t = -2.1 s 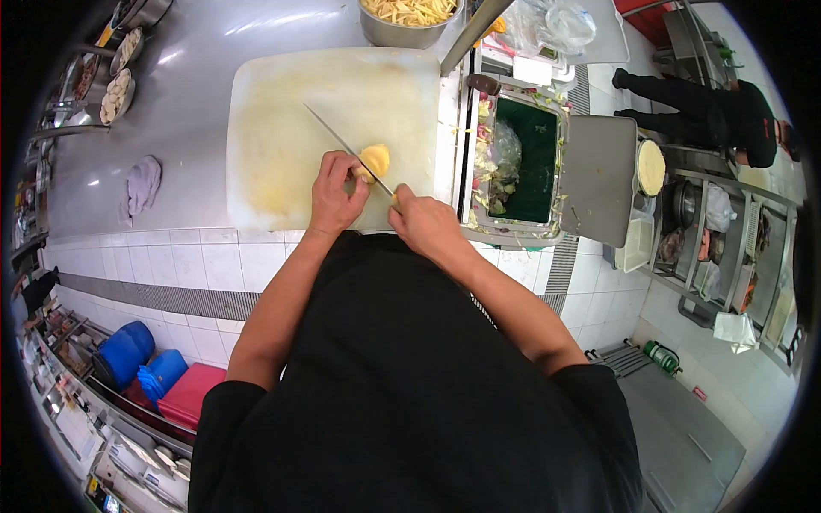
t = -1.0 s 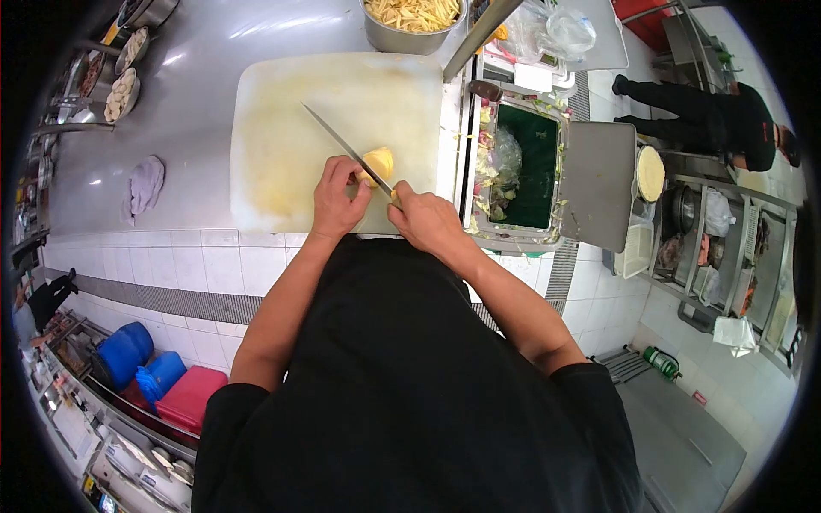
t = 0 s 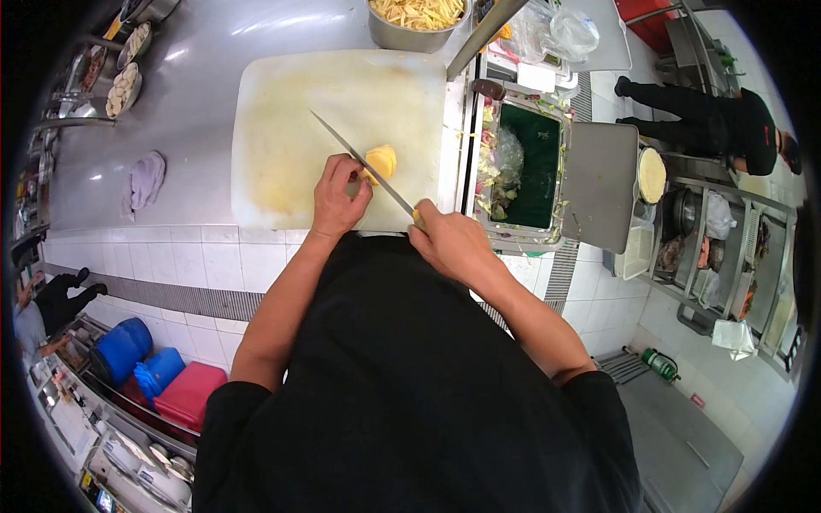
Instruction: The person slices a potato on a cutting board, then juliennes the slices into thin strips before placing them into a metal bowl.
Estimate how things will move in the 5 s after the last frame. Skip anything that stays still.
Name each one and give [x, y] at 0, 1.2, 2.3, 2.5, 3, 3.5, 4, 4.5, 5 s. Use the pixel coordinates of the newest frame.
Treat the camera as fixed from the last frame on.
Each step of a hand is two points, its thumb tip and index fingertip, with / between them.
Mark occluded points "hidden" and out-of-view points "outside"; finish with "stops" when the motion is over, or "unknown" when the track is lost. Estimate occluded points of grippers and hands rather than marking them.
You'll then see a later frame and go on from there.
yellow-handled kitchen knife: [381, 181] [365, 165] [363, 165] [374, 172] [375, 175] [385, 179] [379, 178] [361, 161] [380, 175]
right hand: [414, 229]/[428, 219] [391, 203]/[404, 195] [395, 204]/[409, 195] [410, 218]/[423, 208] [408, 216]/[422, 210] [422, 226]/[436, 219] [416, 222]/[429, 214] [391, 203]/[404, 197] [413, 220]/[426, 211]

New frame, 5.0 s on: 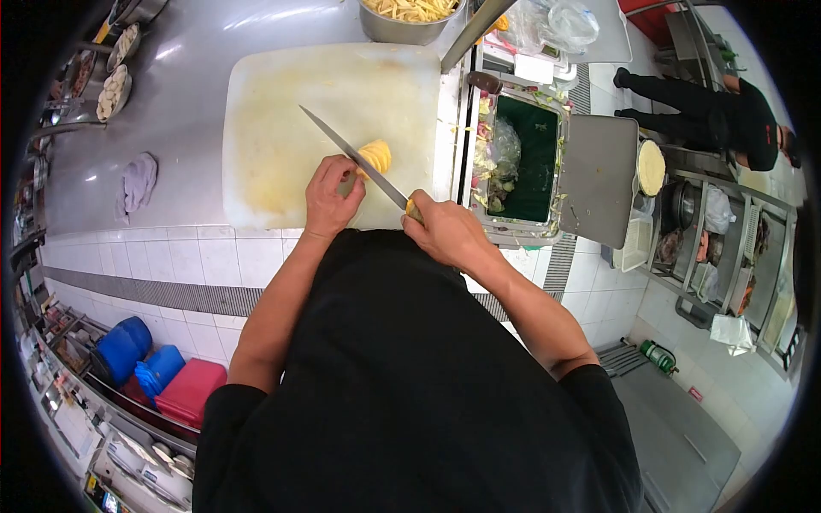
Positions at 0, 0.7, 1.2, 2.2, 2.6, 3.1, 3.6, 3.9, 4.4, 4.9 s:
yellow-handled kitchen knife: [372, 173] [350, 162] [442, 152] [414, 178] [398, 175] [376, 159] [378, 162] [367, 151] [372, 158] [382, 181]
peeled yellow potato: [373, 158] [372, 158] [383, 164] [383, 181] [380, 183] [378, 184] [382, 182] [381, 183] [380, 179] [379, 175]
left hand: [359, 178]/[353, 167] [356, 178]/[349, 167] [385, 169]/[387, 141] [389, 191]/[387, 161] [369, 192]/[374, 176] [368, 187]/[377, 172] [368, 189]/[377, 172] [367, 190]/[376, 173] [370, 191]/[375, 174] [361, 189]/[370, 176]
right hand: [406, 219]/[420, 209] [378, 202]/[392, 194] [448, 198]/[459, 202] [429, 229]/[439, 214] [425, 228]/[434, 207] [403, 205]/[418, 198] [404, 210]/[421, 201] [395, 202]/[411, 192] [396, 212]/[411, 204] [409, 236]/[426, 227]

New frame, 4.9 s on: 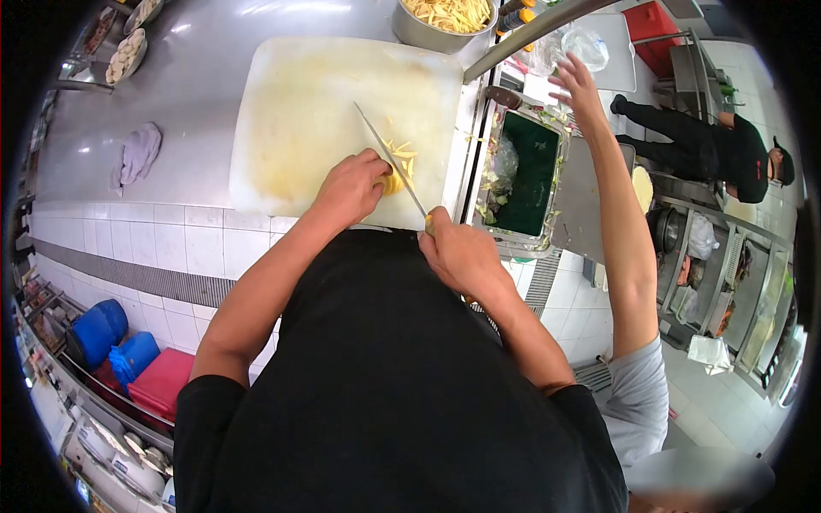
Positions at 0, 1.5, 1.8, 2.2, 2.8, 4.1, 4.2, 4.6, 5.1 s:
yellow-handled kitchen knife: [403, 178] [385, 154] [385, 152] [381, 150] [383, 162] [386, 178] [381, 167] [370, 151] [374, 162]
right hand: [424, 234]/[440, 227] [404, 203]/[421, 197] [404, 209]/[421, 202] [397, 204]/[414, 196] [402, 216]/[420, 209] [406, 233]/[423, 225] [404, 227]/[421, 221] [393, 205]/[408, 199] [393, 222]/[410, 215]

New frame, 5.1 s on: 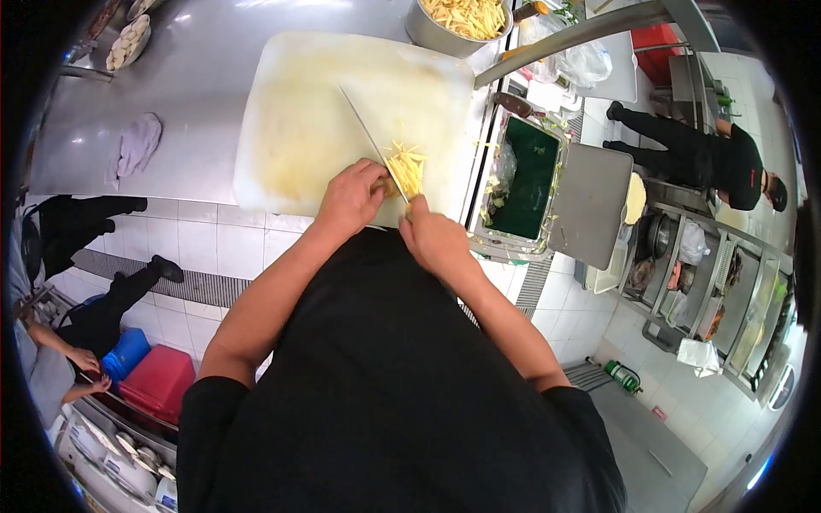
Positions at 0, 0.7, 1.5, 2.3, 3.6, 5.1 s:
yellow-handled kitchen knife: [386, 163] [383, 160] [378, 157] [378, 161] [373, 160] [381, 139]
left hand: [382, 189]/[383, 178] [379, 187]/[381, 177] [379, 191]/[382, 179] [375, 188]/[377, 179] [372, 188]/[374, 182] [364, 198]/[364, 193]
right hand: [403, 223]/[419, 217] [405, 216]/[421, 209] [396, 212]/[412, 205] [395, 213]/[411, 207] [391, 214]/[408, 206] [391, 201]/[408, 196]

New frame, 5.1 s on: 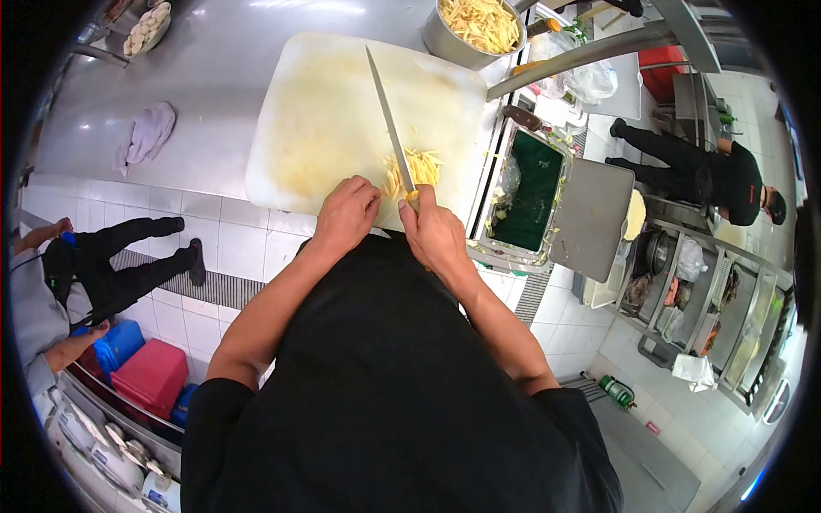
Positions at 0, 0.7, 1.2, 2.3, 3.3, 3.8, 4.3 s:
yellow-handled kitchen knife: [396, 144] [386, 151] [394, 148] [458, 217] [478, 181] [444, 215] [411, 208]
left hand: [376, 200]/[376, 195] [378, 217]/[375, 211] [376, 198]/[369, 192] [414, 168]/[408, 135] [401, 186]/[398, 151] [397, 203]/[412, 146] [419, 181]/[419, 135]
right hand: [403, 205]/[420, 201] [396, 210]/[413, 207] [402, 204]/[418, 202] [484, 271]/[497, 242] [466, 229]/[478, 207] [429, 261]/[434, 252] [397, 250]/[392, 245]

